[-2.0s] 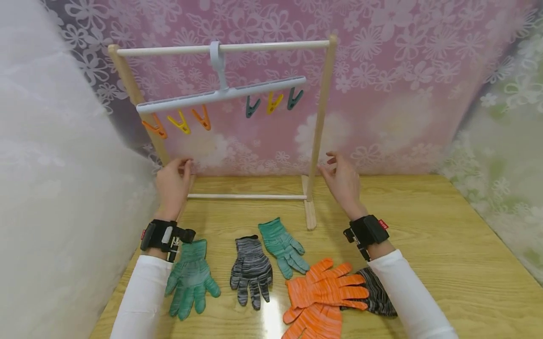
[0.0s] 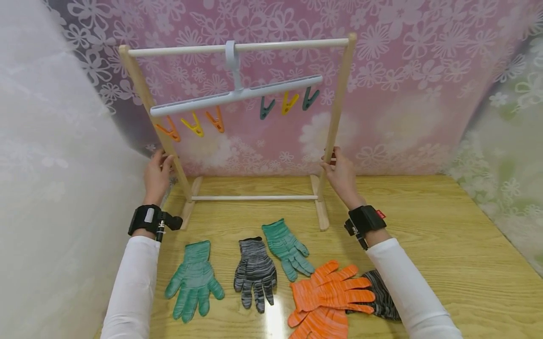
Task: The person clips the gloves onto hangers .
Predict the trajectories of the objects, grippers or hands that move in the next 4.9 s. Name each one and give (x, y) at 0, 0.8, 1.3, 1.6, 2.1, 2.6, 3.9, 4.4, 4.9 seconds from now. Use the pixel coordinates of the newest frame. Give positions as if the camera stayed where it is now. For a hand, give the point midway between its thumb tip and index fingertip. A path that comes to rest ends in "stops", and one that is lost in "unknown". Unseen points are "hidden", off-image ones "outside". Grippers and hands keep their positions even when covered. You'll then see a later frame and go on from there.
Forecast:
wooden drying rack: (246, 127) (267, 127) (282, 127) (292, 128) (307, 128) (320, 128) (324, 128) stops
pale blue hanger with colored clips: (238, 95) (263, 93) (277, 94) (290, 93) (303, 93) (323, 93) stops
left hand: (176, 152) (193, 153) (207, 153) (215, 154) (229, 154) (240, 154) (242, 156) (228, 155) (213, 172)
right hand: (326, 157) (347, 157) (359, 158) (368, 158) (382, 159) (394, 158) (399, 156) (421, 144) (381, 135)

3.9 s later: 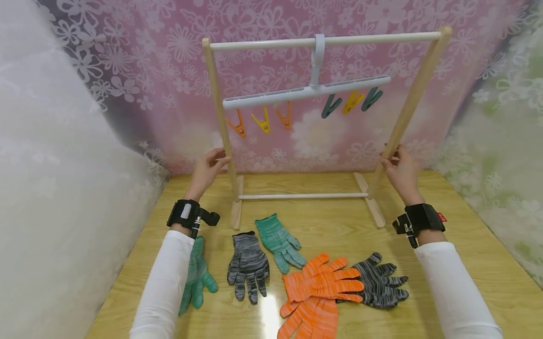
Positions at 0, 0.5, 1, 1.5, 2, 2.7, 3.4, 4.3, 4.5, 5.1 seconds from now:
green knit glove: (198, 274) (198, 274) (198, 274) (198, 274) (198, 274) (198, 274) (198, 274) (188, 273) (189, 269) (196, 254)
left hand: (234, 153) (220, 152) (205, 168) (194, 191) (185, 209) (183, 220) (186, 240) (191, 247) (193, 241) (199, 225)
right hand: (387, 152) (407, 140) (367, 131) (281, 144) (245, 133) (236, 125) (237, 129) (248, 136) stops

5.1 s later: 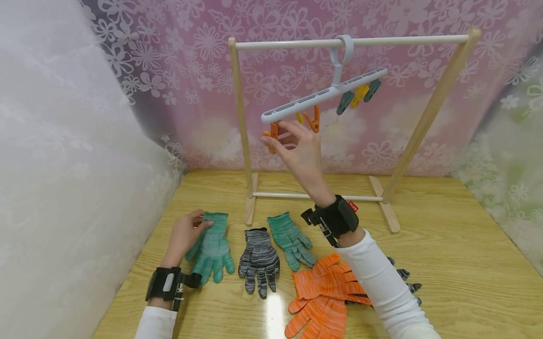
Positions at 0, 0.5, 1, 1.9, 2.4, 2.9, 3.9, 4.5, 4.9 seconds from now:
green knit glove: (213, 245) (224, 233) (236, 213) (259, 197) (266, 191) (272, 183) (275, 180) stops
left hand: (214, 218) (230, 207) (240, 191) (259, 171) (267, 168) (269, 158) (271, 154) (270, 150) (272, 148)

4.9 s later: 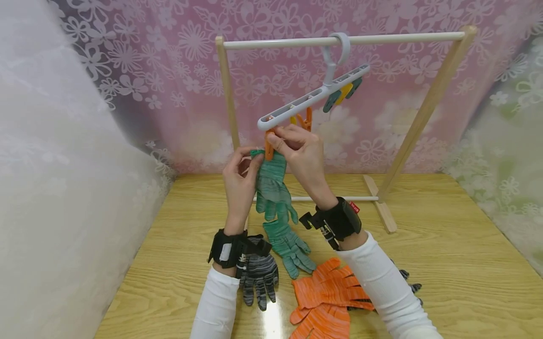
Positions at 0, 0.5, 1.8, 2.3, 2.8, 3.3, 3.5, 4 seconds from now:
green knit glove: (272, 185) (275, 184) (278, 184) (279, 187) (280, 187) (281, 189) (282, 187) (293, 191)
left hand: (266, 153) (267, 153) (261, 156) (262, 156) (262, 159) (263, 159) (265, 160) (269, 170)
right hand: (273, 133) (274, 135) (274, 143) (296, 135) (308, 126) (297, 130) stops

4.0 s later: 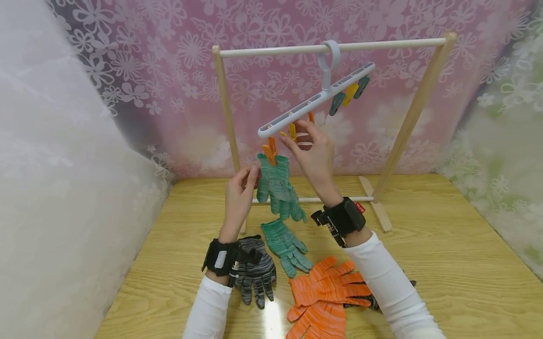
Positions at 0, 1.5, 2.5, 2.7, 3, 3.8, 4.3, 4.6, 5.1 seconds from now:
black and gray knit glove: (256, 268) (256, 268) (256, 268) (256, 268) (255, 268) (255, 259) (253, 257) (254, 255) (256, 246)
left hand: (264, 170) (254, 200) (252, 238) (252, 239) (252, 242) (256, 229) (256, 224) (257, 222) (259, 214)

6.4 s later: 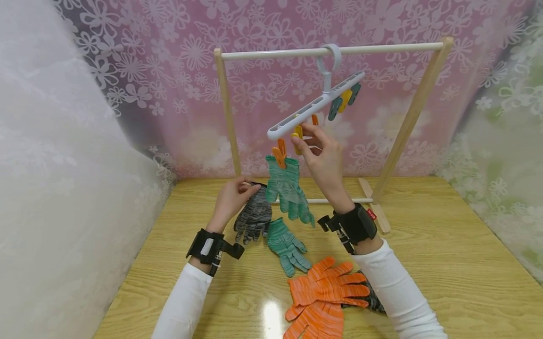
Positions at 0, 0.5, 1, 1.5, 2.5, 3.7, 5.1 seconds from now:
black and gray knit glove: (255, 214) (260, 204) (265, 198) (268, 196) (300, 180) (303, 176) (307, 174)
left hand: (262, 185) (269, 175) (273, 169) (275, 162) (279, 162) (281, 154) (290, 148)

